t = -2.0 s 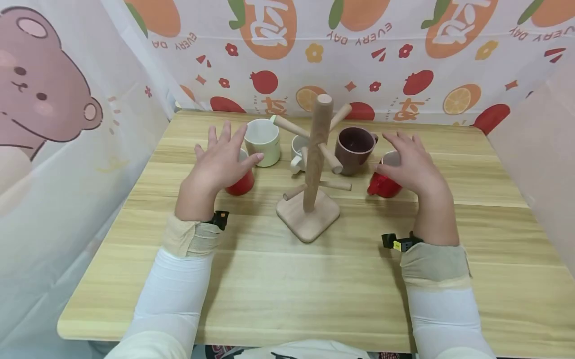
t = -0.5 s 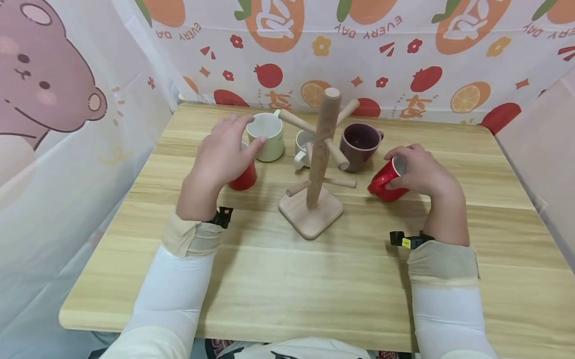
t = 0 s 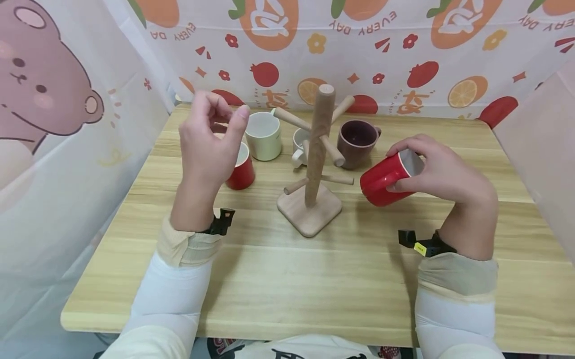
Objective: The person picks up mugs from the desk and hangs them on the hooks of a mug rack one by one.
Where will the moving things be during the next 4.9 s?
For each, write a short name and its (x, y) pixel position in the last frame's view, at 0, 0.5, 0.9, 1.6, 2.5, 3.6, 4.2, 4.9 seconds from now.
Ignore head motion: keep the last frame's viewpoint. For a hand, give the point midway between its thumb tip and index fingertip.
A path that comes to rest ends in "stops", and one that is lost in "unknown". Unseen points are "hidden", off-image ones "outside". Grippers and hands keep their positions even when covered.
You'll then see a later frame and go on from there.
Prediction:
red mug: (390, 178) (388, 187) (368, 193) (354, 196) (339, 188) (332, 182) stops
left hand: (222, 110) (249, 128) (297, 167) (321, 200) (313, 187) (305, 176) stops
right hand: (375, 169) (382, 175) (365, 175) (346, 173) (334, 165) (327, 158) stops

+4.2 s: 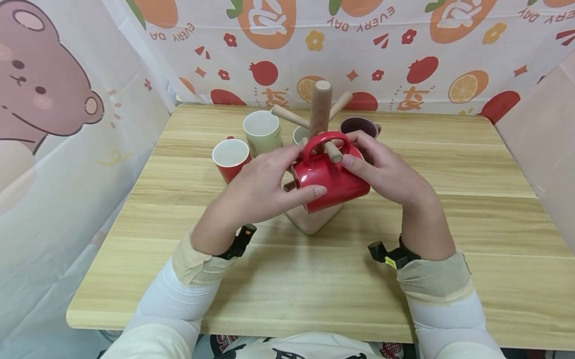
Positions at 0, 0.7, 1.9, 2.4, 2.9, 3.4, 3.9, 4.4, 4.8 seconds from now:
left hand: (305, 173) (306, 173) (299, 159) (277, 130) (293, 136) (297, 142) stops
right hand: (322, 152) (321, 152) (337, 141) (352, 125) (354, 121) (352, 125) (346, 130) (342, 133) (335, 133)

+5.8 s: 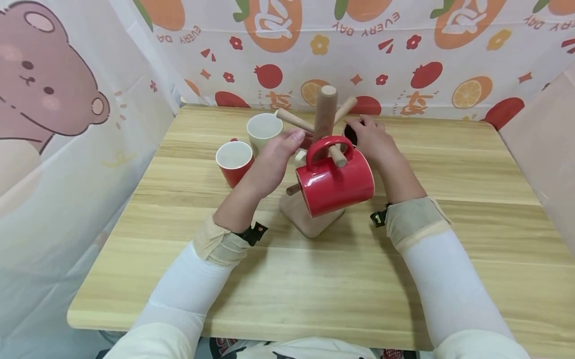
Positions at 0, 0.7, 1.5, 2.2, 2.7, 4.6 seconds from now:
left hand: (294, 135) (300, 122) (308, 125) (317, 127) (315, 128) (305, 109)

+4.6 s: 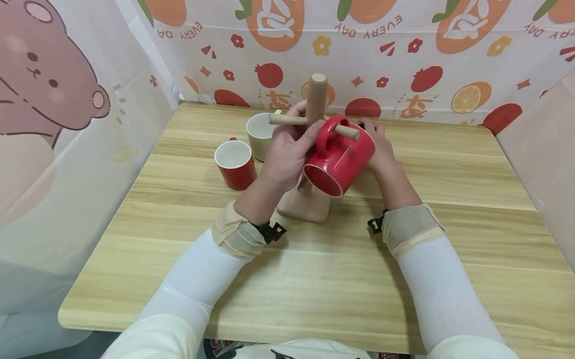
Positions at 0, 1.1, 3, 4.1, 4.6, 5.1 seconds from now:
purple mug: hidden hidden (345, 223) (300, 222) (307, 211) (310, 209)
left hand: (307, 109) (309, 103) (292, 175) (280, 217) (287, 209) (290, 206)
right hand: (336, 131) (343, 127) (350, 267) (304, 230) (307, 222) (309, 217)

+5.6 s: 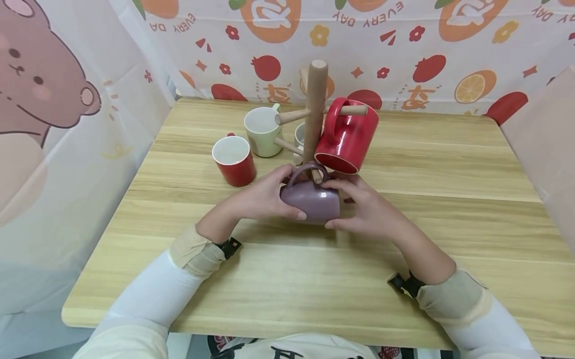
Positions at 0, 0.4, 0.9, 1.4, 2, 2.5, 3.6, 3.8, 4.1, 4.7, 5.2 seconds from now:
left hand: (289, 198) (289, 196) (289, 195) (290, 190) (287, 177) (289, 165) (299, 161) stops
right hand: (309, 207) (309, 204) (310, 202) (313, 200) (318, 201) (331, 209) (290, 116) (276, 109) (272, 103) (282, 105) (284, 106)

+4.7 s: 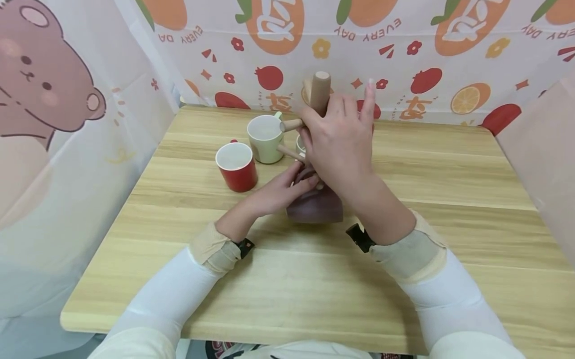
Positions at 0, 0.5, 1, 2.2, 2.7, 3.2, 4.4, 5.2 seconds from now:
wooden mug rack: (314, 145) (313, 145) (324, 148) (329, 154) stops
red mug: (237, 166) (237, 166) (237, 166) (237, 166) (237, 166) (242, 168) (244, 174) (249, 181)
left hand: (304, 168) (305, 170) (310, 178) (263, 160) (242, 142) (242, 153) (231, 171) (223, 173)
right hand: (287, 113) (289, 115) (305, 123) (313, 128) (318, 136) (330, 140) (349, 139) (375, 142)

